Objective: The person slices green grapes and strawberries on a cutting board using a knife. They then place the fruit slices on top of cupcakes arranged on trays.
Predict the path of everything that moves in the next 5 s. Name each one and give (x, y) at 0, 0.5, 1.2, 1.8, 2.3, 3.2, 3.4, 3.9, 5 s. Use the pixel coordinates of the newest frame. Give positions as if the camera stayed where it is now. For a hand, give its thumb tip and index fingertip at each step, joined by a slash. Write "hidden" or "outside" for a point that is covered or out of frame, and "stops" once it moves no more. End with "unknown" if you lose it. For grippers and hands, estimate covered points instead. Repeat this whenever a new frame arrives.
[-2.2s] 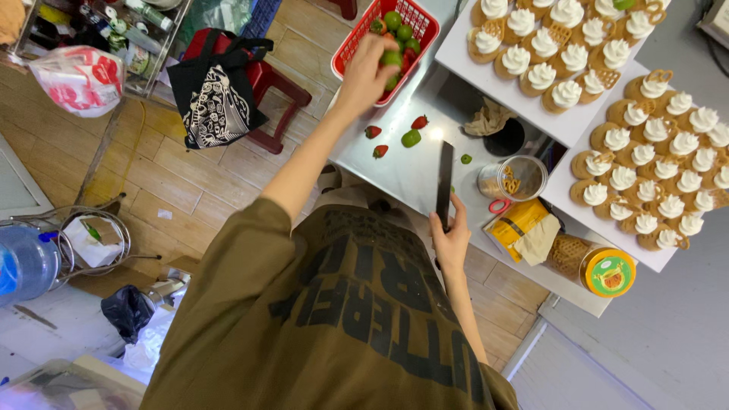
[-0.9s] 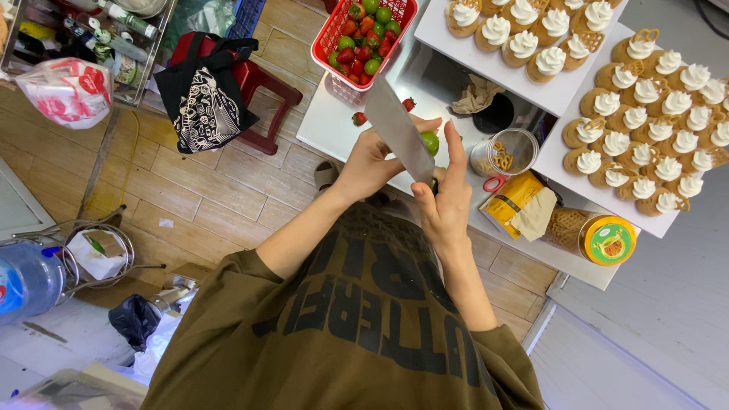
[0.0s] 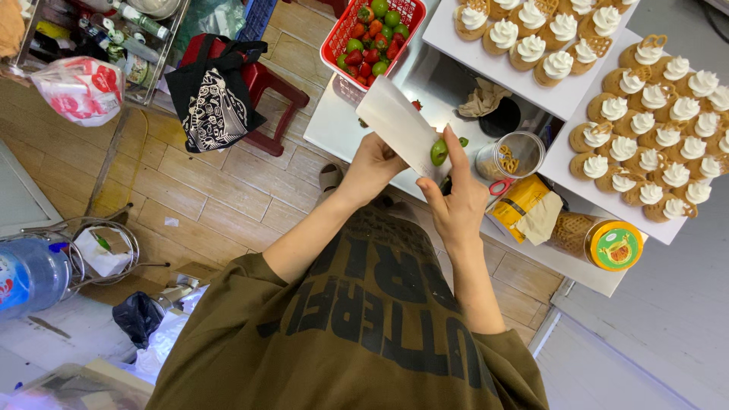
cleaver knife with black handle: (408, 134) (436, 132) (429, 165) (429, 169) (435, 174) (438, 181) (440, 179) (437, 184) (375, 166)
green grape: (439, 151) (413, 169) (414, 162) (421, 156) (413, 155) (415, 160) stops
left hand: (418, 153)/(425, 136) (403, 168)/(417, 156) (414, 164)/(409, 157) (425, 164)/(413, 158) (415, 160)/(406, 146) unknown
right hand: (414, 179)/(455, 132) (439, 170)/(454, 139) (434, 192)/(437, 197) (431, 198)/(438, 203) (435, 202)/(440, 208) (438, 206)/(453, 192) (438, 207)/(455, 192) (435, 206)/(453, 190) (388, 208)/(417, 145)

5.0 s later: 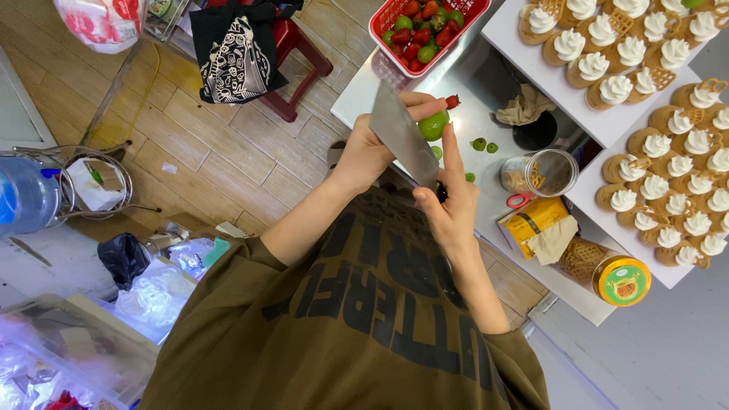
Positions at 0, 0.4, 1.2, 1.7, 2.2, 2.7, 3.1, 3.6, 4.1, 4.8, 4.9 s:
cleaver knife with black handle: (408, 142) (416, 145) (432, 131) (407, 137) (431, 172) (462, 161) (448, 134) (488, 147) (475, 167) (479, 148) (477, 146)
green grape: (432, 125) (440, 131) (449, 153) (423, 154) (417, 174) (456, 155) (458, 145) (423, 139) (421, 131) (426, 138) (427, 137)
left hand: (420, 137)/(436, 105) (426, 145)/(438, 113) (432, 158)/(435, 118) (408, 157)/(413, 130) (409, 169)/(421, 160) (452, 158)/(460, 147) (465, 149)/(462, 135) (432, 149)/(431, 131) (418, 143)/(423, 120) (420, 144)/(429, 130) (422, 145)/(431, 129)
right hand: (414, 189)/(455, 129) (415, 193)/(472, 136) (427, 178)/(473, 129) (413, 175)/(432, 142) (447, 182)/(429, 171) (462, 174)/(462, 158) (442, 170)/(491, 151) (475, 179)/(522, 163) (462, 198)/(500, 182) (468, 180)/(505, 164) (464, 180)/(494, 161)

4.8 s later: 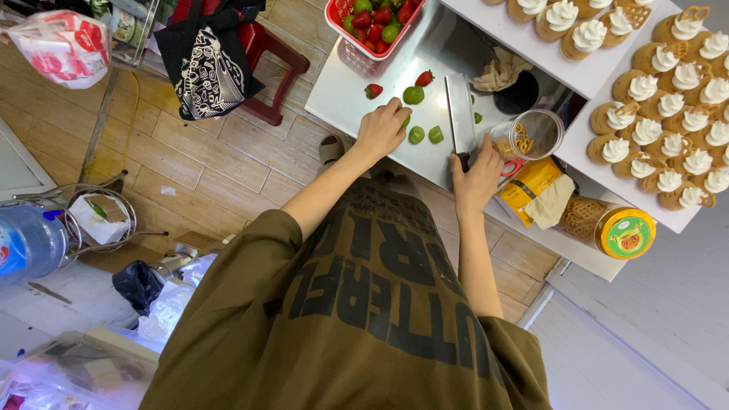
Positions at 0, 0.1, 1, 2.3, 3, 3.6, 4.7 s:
cleaver knife with black handle: (460, 123) (458, 121) (480, 127) stops
green grape: (406, 121) (406, 120) (407, 106) (495, 81) (530, 71) (534, 70) outside
green grape slice: hidden hidden (468, 124) outside outside outside outside
left hand: (400, 128)/(407, 112) (403, 128)/(409, 111) (406, 115)/(412, 104) (484, 82)/(482, 56) (520, 68)/(511, 49) (523, 73)/(526, 51) (518, 82)/(522, 49)
right hand: (454, 157)/(488, 136) (449, 158)/(476, 134) (468, 126)/(473, 118) outside outside (572, 47)/(585, 22) outside

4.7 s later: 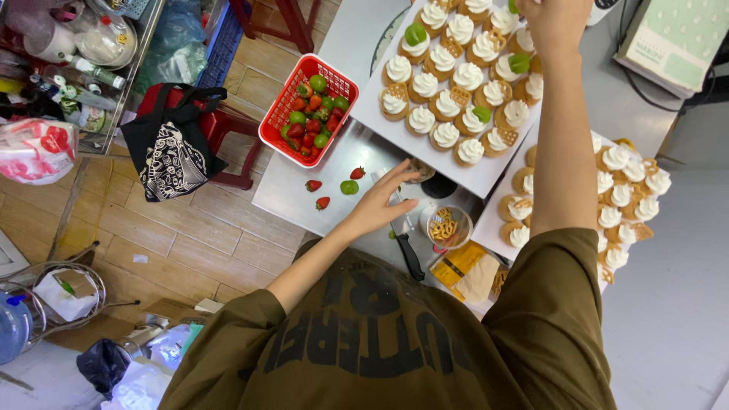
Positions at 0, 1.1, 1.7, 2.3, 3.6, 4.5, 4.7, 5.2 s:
cleaver knife with black handle: (403, 233) (403, 233) (403, 233) (381, 220) (379, 293) (349, 316) (371, 322) (310, 341)
green grape: (514, 6) (501, 10) (481, 20) hidden hidden hidden hidden hidden
green grape: hidden hidden hidden hidden (324, 219) (359, 334) (353, 345) (302, 346)
left hand: (415, 205)/(418, 174) (410, 193)/(410, 165) (386, 192)/(386, 161) (304, 141)/(311, 128) (311, 225)/(332, 204) (354, 347)/(344, 327) (354, 357)/(341, 336) (299, 363)/(298, 329)
right hand: (526, 12)/(534, 3) (512, 16)/(517, 12) (427, 212)/(422, 202) (380, 275)/(397, 261) (354, 341)/(378, 274) (344, 407)/(381, 326) outside/(382, 332) (313, 396)/(369, 312)

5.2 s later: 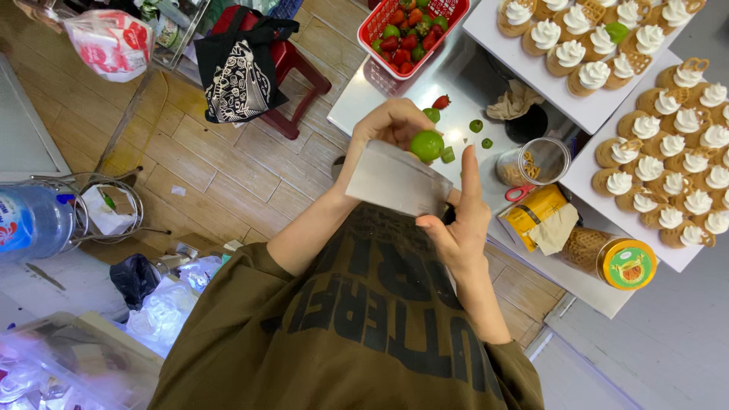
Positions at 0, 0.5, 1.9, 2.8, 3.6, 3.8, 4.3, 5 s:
cleaver knife with black handle: (406, 184) (401, 172) (413, 151) (436, 159) (421, 160) (435, 157) (420, 171) (421, 173)
green grape: (427, 146) (441, 148) (441, 157) (417, 150) (411, 148) (403, 145) (401, 151) hidden
left hand: (422, 161)/(423, 131) (426, 152)/(439, 130) (420, 143)/(434, 142) (418, 149)/(414, 143) (414, 144)/(408, 142) (401, 142)/(398, 135) (402, 155)/(402, 140) (405, 146)/(418, 139)
right hand: (415, 220)/(477, 150) (418, 214)/(496, 148) (431, 189)/(447, 139) (442, 187)/(444, 188) (427, 186)/(433, 189) (439, 188)/(442, 189) (429, 197)/(433, 196) (428, 193)/(434, 191)

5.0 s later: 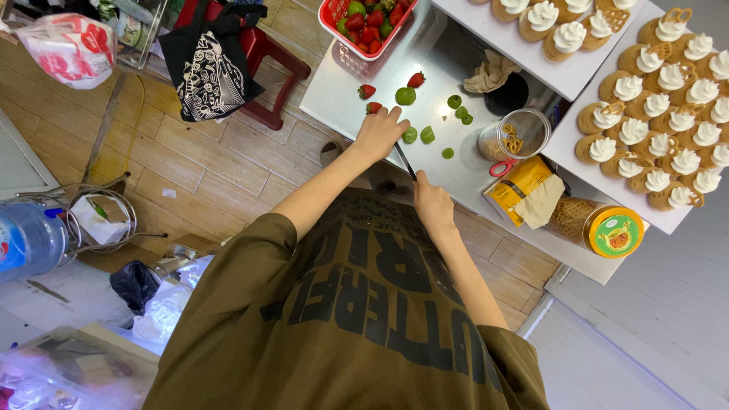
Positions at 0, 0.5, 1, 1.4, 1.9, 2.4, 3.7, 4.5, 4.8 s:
cleaver knife with black handle: (406, 162) (441, 169) (444, 150) (424, 145) (429, 149) (498, 150) (378, 141) (376, 143) (361, 113)
green grape: hidden hidden hidden hidden (380, 8) (404, 121) (361, 128) stops
left hand: (387, 134)/(400, 125) (400, 130)/(401, 106) (367, 3)/(365, 3) (372, 3)/outside (377, 22)/outside (405, 141)/(408, 103) (362, 130)/(359, 120) (361, 129)/(357, 126) (361, 130)/(356, 127)
right hand: (415, 181)/(420, 179) (445, 197)/(447, 200) (435, 182)/(452, 162) (420, 174)/(437, 152) (426, 176)/(441, 152) (474, 176)/(459, 141) (393, 172)/(394, 150) (392, 173)/(389, 143) (379, 147)/(373, 113)

